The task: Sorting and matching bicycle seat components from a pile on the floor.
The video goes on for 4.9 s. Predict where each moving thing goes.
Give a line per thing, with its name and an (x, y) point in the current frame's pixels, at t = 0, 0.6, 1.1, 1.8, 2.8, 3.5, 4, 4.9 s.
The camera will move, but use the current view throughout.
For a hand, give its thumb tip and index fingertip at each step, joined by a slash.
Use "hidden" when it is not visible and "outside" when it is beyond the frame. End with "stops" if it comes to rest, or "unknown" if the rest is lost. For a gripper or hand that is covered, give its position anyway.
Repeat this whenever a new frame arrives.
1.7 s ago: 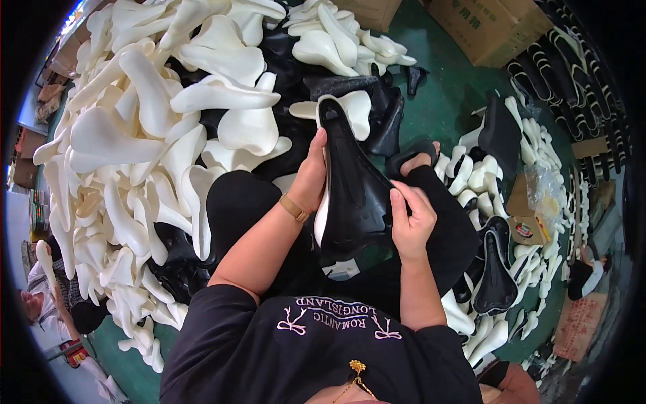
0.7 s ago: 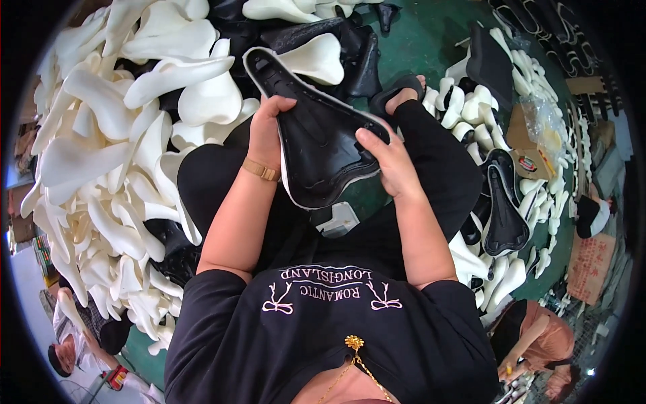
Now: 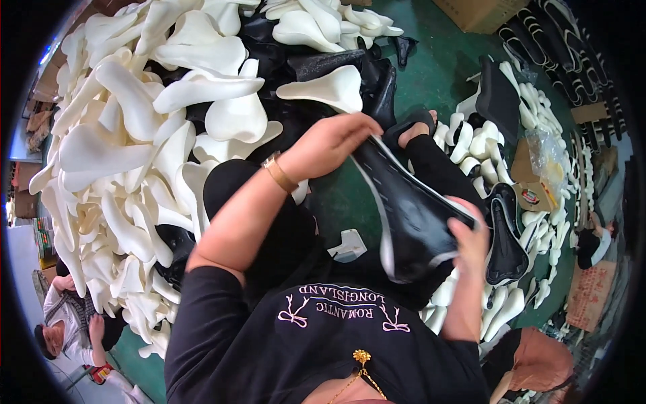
white foam saddle pad: (331, 89) (331, 89) (339, 77) (333, 49) (350, 154) (396, 147) (371, 152) hidden
black plastic saddle shell: (384, 101) (384, 101) (384, 101) (375, 112) (391, 127) (371, 132) (359, 137) hidden
left hand: (357, 130)/(365, 118) (317, 108)/(313, 118) (309, 108)/(313, 106) (253, 42)/(288, 45) (315, 94)/(361, 97) (336, 106)/(346, 100) (336, 116)/(337, 99) (239, 80)/(250, 65)
right hand: (451, 225)/(455, 201) (538, 306)/(541, 302) (394, 125)/(404, 109) (391, 128)/(397, 122) (384, 189)/(387, 155) (340, 199)/(350, 158) (417, 166)/(432, 143) (529, 299)/(540, 289)

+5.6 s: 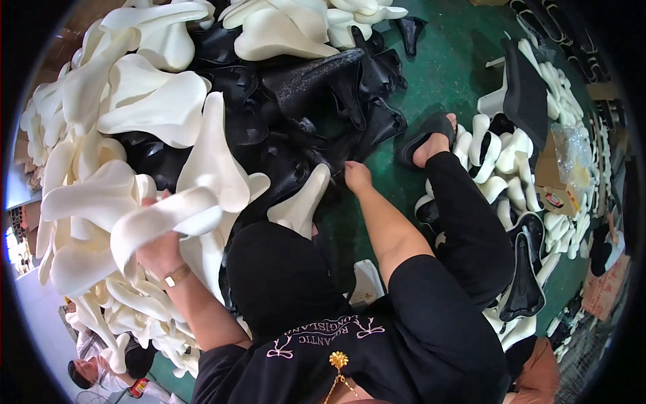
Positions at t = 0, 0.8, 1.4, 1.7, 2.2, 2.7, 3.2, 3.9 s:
white foam saddle pad: (161, 220) (349, 271) (329, 303) (321, 312) (315, 327) (323, 308) (351, 298) (533, 338)
black plastic saddle shell: (338, 157) (437, 347) (355, 373) (345, 375) (344, 362) (351, 344) (382, 335) (537, 357)
left hand: (126, 224)/(137, 195) (286, 204)/(339, 186) (302, 214)/(362, 208) (307, 218)/(356, 210) (347, 249)/(343, 209) (339, 247)/(333, 201) (355, 263)/(369, 229) (309, 205)/(311, 162)
right hand: (353, 170)/(350, 163) (479, 254)/(481, 236) (425, 283)/(428, 273) (416, 284)/(418, 279) (406, 277)/(409, 276) (403, 281)/(420, 242) unknown

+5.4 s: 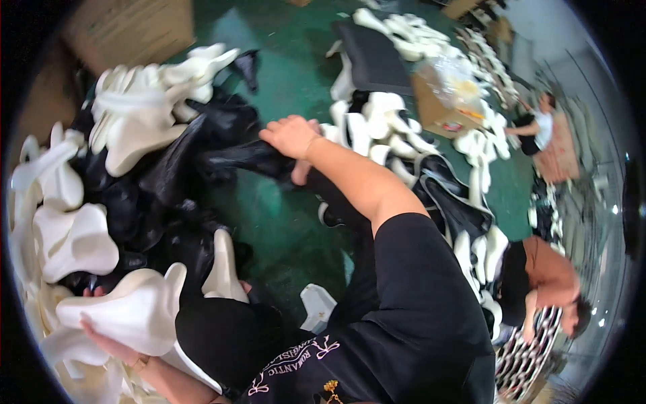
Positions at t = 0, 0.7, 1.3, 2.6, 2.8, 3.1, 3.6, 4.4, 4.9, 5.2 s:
white foam saddle pad: (131, 311) (322, 323) (326, 349) (319, 356) (318, 353) (315, 352) (305, 340) (370, 330) (530, 287) hidden
black plastic saddle shell: (252, 159) (426, 378) (386, 362) (367, 368) (361, 363) (352, 356) (343, 347) (405, 390) (524, 304) hidden
left hand: (84, 312)/(90, 286) (249, 259)/(294, 239) (261, 278)/(298, 246) (292, 286)/(281, 255) (302, 287)/(277, 258) (292, 287)/(275, 267) (270, 282)/(263, 267) (312, 302)/(294, 282) (173, 323)/(172, 317) (206, 307)/(203, 301)
right hand: (275, 144)/(271, 137) (404, 273)/(402, 263) (373, 284)/(372, 274) (355, 285)/(355, 280) (349, 285)/(349, 278) (341, 286)/(341, 280) (356, 304)/(350, 260) (416, 279)/(415, 245) (530, 271)/(535, 259) (468, 223)/(469, 199)

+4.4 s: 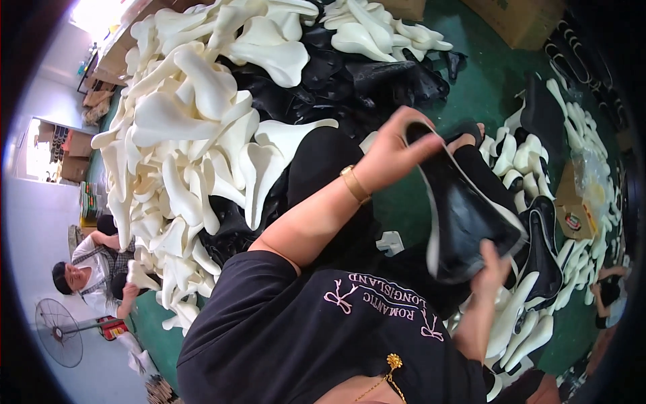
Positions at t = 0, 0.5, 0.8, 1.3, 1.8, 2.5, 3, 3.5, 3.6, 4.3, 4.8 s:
white foam saddle pad: (444, 222) (539, 382) hidden hidden hidden hidden hidden hidden hidden hidden hidden
black plastic saddle shell: (466, 217) (531, 383) hidden hidden hidden hidden hidden hidden hidden hidden hidden
white foam saddle pad: hidden hidden hidden hidden (319, 145) (259, 124) (248, 116) (366, 115) (378, 122) (387, 142) (387, 125)
black plastic saddle shell: hidden hidden hidden hidden hidden (340, 149) (339, 157) (447, 131) (454, 131) (409, 121) (401, 121)
white foam saddle pad: hidden (366, 142) (366, 142) (352, 163) (407, 108) (371, 80) stops
left hand: (433, 146)/(429, 130) (285, 150)/(287, 149) (315, 168)/(315, 166) (307, 173)/(305, 169) (303, 145)/(300, 146) (234, 120)/(246, 113) (223, 106)/(242, 96) (324, 86)/(349, 84) (341, 88)/(368, 90) (357, 97)/(392, 101) (371, 103)/(384, 100)
right hand: (489, 244)/(502, 224) (553, 361)/(561, 357) (547, 233)/(555, 216) (349, 175)/(363, 174) (415, 122)/(419, 114) (354, 139)/(351, 136) (360, 154)/(362, 152) (458, 151)/(451, 139) (462, 155)/(457, 140) (403, 162)/(404, 140) (386, 157)/(387, 138)

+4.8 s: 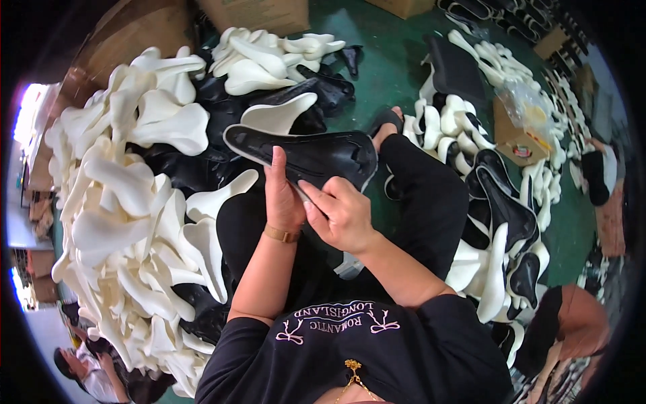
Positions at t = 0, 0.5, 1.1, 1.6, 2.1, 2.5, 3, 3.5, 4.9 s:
white foam saddle pad: (303, 168) (311, 167) (305, 176) (317, 182) (461, 205) (544, 322) hidden hidden hidden
black plastic saddle shell: (315, 158) (322, 159) (313, 168) (325, 171) (468, 197) (536, 326) hidden hidden hidden
white foam saddle pad: (275, 115) (275, 115) (275, 115) (275, 115) (275, 115) (285, 119) (243, 92) (180, 87) (296, 207)
black plastic saddle shell: hidden hidden hidden hidden hidden (300, 192) (300, 192) (342, 182) (303, 188)
left hand: (280, 151)/(293, 140) (295, 159)/(292, 145) (293, 158)/(292, 142) (307, 159)/(304, 143) (344, 174)/(342, 155) (269, 110)/(269, 103) (227, 102)/(224, 95) (184, 98)/(182, 90) (280, 151)/(315, 152)
right hand: (312, 202)/(307, 184) (310, 209)/(307, 188) (353, 171)/(375, 128) (353, 184)/(355, 161) (505, 207)/(516, 187) (548, 317)/(561, 304) (344, 172)/(339, 165) (362, 177)/(362, 178) (364, 170)/(360, 161)

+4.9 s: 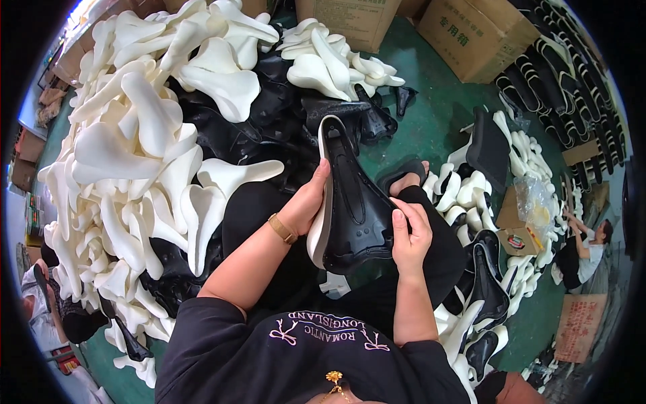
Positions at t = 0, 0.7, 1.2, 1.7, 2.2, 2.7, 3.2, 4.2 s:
white foam saddle pad: (319, 217) (313, 222) (317, 216) (541, 331) hidden hidden hidden hidden
black plastic saddle shell: (355, 207) (347, 216) (350, 207) (533, 336) hidden hidden hidden hidden
white foam saddle pad: (232, 176) (232, 176) (232, 176) (239, 177) (239, 150) (243, 163) (237, 129) (338, 195)
black plastic saddle shell: (331, 108) (331, 108) (331, 108) (331, 108) (331, 108) (331, 108) (361, 113) (353, 167)
left hand: (325, 159)/(353, 174) (342, 190)/(345, 171) (339, 193)/(341, 169) (245, 162)/(240, 144) (244, 144)/(229, 125) (196, 147)/(210, 139) (183, 108)/(210, 92) (296, 137)/(339, 138)
right hand: (395, 210)/(394, 200) (379, 207)/(381, 195) (369, 218)/(371, 204) (549, 334)/(558, 327) (517, 331)/(530, 323) (328, 132)/(332, 136) (368, 134)/(371, 126) (357, 221)/(358, 193)

